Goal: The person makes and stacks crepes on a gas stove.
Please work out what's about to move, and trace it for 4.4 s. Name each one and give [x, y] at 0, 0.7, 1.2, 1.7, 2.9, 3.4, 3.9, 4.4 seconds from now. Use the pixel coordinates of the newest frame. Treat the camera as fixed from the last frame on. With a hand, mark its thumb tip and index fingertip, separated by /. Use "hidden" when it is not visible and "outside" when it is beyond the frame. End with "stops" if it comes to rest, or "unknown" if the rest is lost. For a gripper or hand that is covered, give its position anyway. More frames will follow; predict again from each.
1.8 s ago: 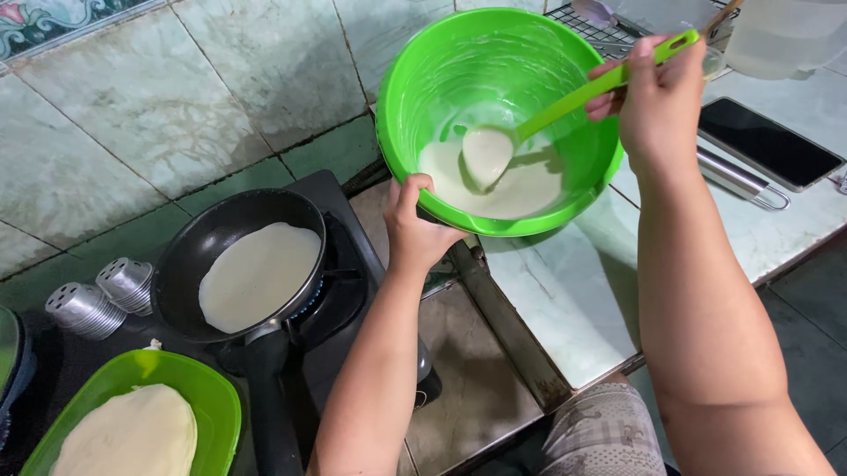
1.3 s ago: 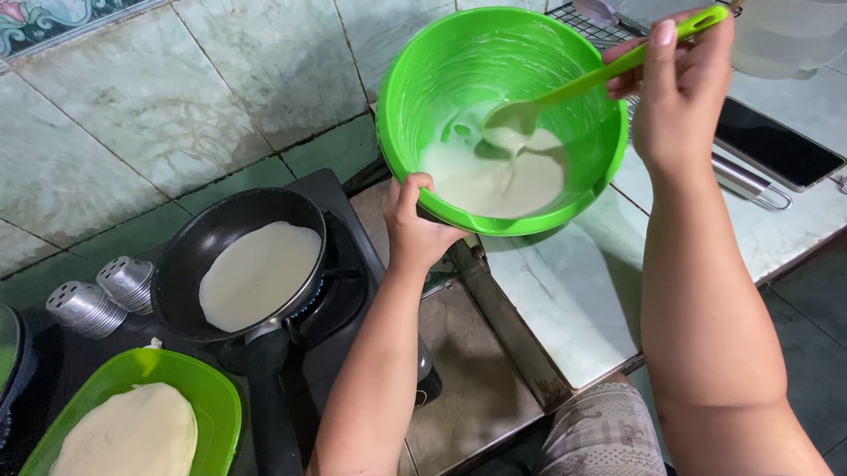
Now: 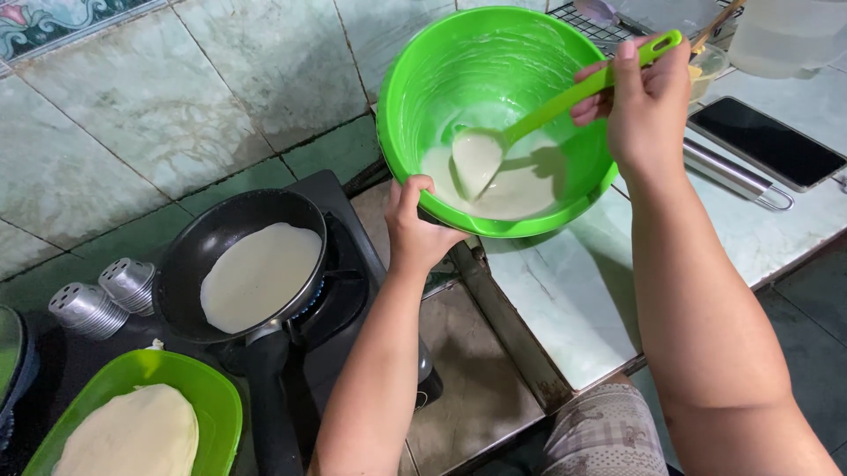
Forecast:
green plastic ladle: [561, 103] [511, 98] [516, 129] [500, 115] [531, 102] [487, 141] [533, 85] [521, 139]
right hand: [629, 47]/[630, 52] [556, 81]/[557, 79] [558, 86]/[559, 92] [531, 102]/[539, 100] [527, 98]/[532, 94] [500, 143]/[490, 142] [558, 76]/[545, 84] [539, 116]/[527, 132]

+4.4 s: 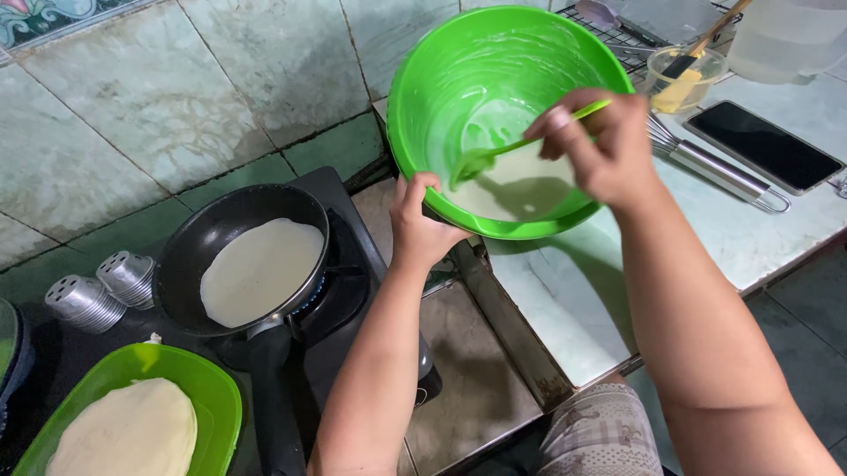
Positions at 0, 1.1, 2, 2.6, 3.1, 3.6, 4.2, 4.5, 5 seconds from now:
large green mixing bowl: [510, 122] [508, 121] [494, 124] [495, 120] [481, 117] [497, 122] [495, 122] [499, 121] [504, 123]
green plastic ladle: [527, 140] [587, 104] [584, 100] [593, 94] [570, 128] [569, 95] [533, 94] [504, 108] [511, 147]
right hand: [545, 117]/[533, 133] [606, 57]/[600, 84] [677, 32]/[644, 61] [643, 41]/[626, 67] [620, 66]/[597, 94] [659, 32]/[618, 65] [545, 90]/[535, 88] [498, 135]/[491, 117] [540, 132]/[537, 140]

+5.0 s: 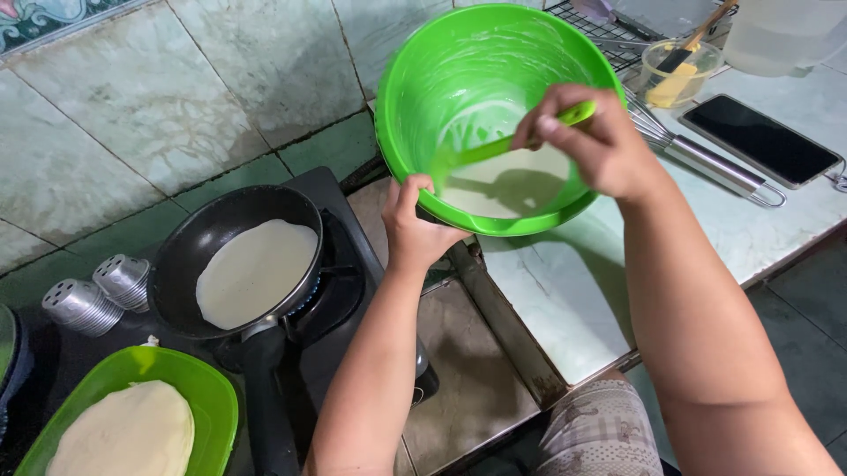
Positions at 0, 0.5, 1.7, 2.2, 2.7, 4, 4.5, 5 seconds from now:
green plastic ladle: [507, 144] [500, 105] [506, 127] [514, 97] [537, 90] [543, 84] [591, 119] [581, 98]
right hand: [536, 128]/[533, 136] [530, 107]/[529, 112] [516, 125]/[520, 120] [521, 106]/[524, 102] [546, 86]/[545, 88] [554, 84]/[565, 85] [642, 37]/[630, 72] [671, 26]/[642, 54]

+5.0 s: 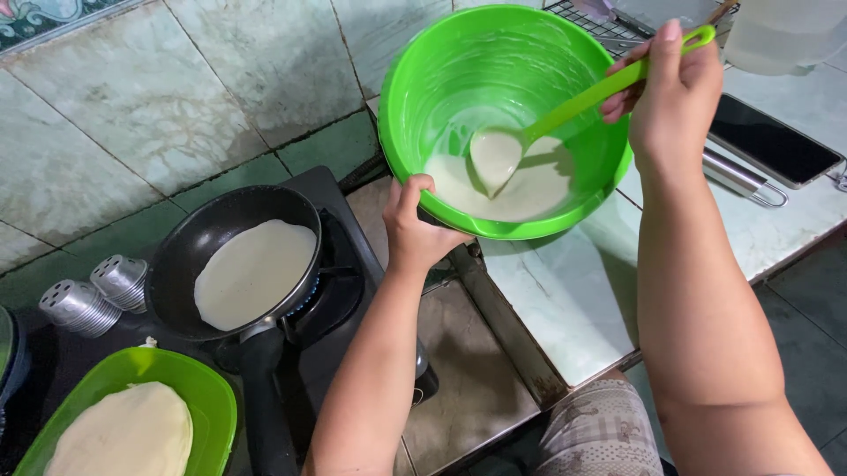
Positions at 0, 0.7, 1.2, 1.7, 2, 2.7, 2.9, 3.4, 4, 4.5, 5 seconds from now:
large green mixing bowl: [503, 122] [499, 127] [501, 128] [502, 129] [503, 133] [506, 142] [508, 142] stops
green plastic ladle: [585, 99] [584, 107] [585, 127] [588, 100] [604, 118] [596, 125] [596, 126] [625, 139] [625, 139] [625, 139] [581, 118]
left hand: [482, 216]/[432, 187] [473, 214]/[421, 186] [481, 221]/[428, 189] [476, 220]/[422, 186] [471, 219]/[422, 183] [387, 170]/[382, 140] [405, 174]/[411, 142] [399, 173]/[400, 161] [426, 175]/[433, 180] [434, 136]/[450, 136] [449, 167]/[440, 128]
right hand: [675, 28]/[645, 56] [588, 63]/[585, 81] [646, 43]/[624, 75] [684, 25]/[653, 42] [679, 31]/[640, 46] [609, 80]/[612, 73] [620, 63]/[618, 72] [672, 48]/[723, 29] [553, 118]/[547, 115] [584, 86]/[596, 61] [609, 68]/[664, 48]

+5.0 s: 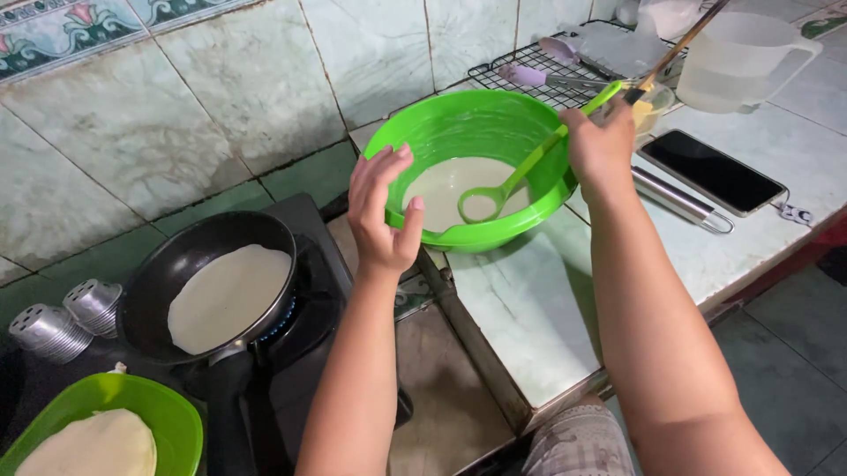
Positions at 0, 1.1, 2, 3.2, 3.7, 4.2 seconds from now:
green plastic ladle: [537, 155] [521, 122] [520, 154] [549, 158] [519, 149] [522, 123]
left hand: [421, 198]/[412, 163] [405, 221]/[373, 193] [408, 227]/[380, 201] [407, 230]/[381, 204] [412, 231]/[398, 215] [420, 229]/[424, 232]
right hand: [568, 110]/[617, 93] [547, 104]/[551, 98] [570, 102]/[574, 104] [583, 93]/[596, 99] [581, 93]/[578, 101] [581, 90]/[571, 93]

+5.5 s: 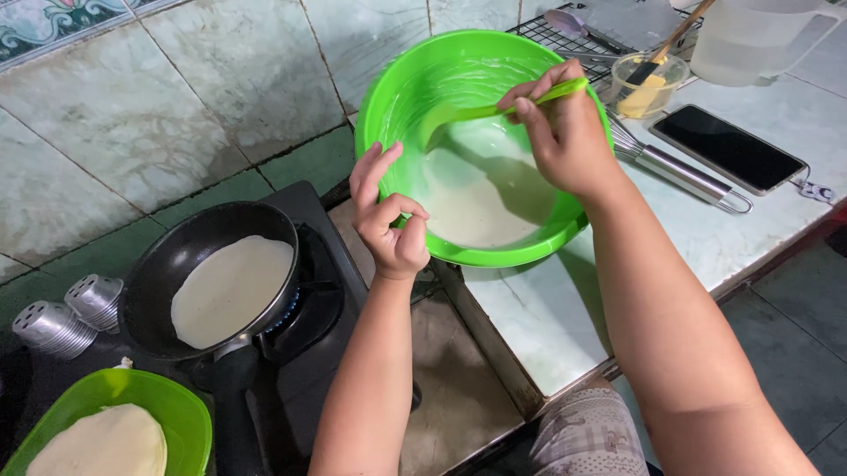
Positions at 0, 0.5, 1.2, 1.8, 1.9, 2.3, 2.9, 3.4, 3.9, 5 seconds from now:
large green mixing bowl: [480, 148] [478, 146] [474, 146] [482, 158] [486, 162] [483, 160] [474, 190] stops
green plastic ladle: [500, 108] [576, 119] [531, 100] [564, 133] [559, 139] [537, 146] [518, 203] stops
left hand: [415, 211]/[419, 216] [416, 208]/[418, 213] [415, 209]/[415, 213] [396, 204]/[389, 198] [396, 203]/[390, 195] [393, 201]/[382, 174] [243, 450]/[283, 431] [195, 451]/[241, 437] [219, 411]/[229, 415] [234, 427]/[258, 428]
right hand: [522, 103]/[542, 91] [583, 74]/[602, 68] [578, 65]/[588, 64] [599, 78]/[621, 69] [595, 77]/[613, 79] [584, 87]/[604, 94] [536, 148]/[528, 132] [332, 383]/[324, 375] [338, 381]/[354, 367] [336, 404]/[360, 390]

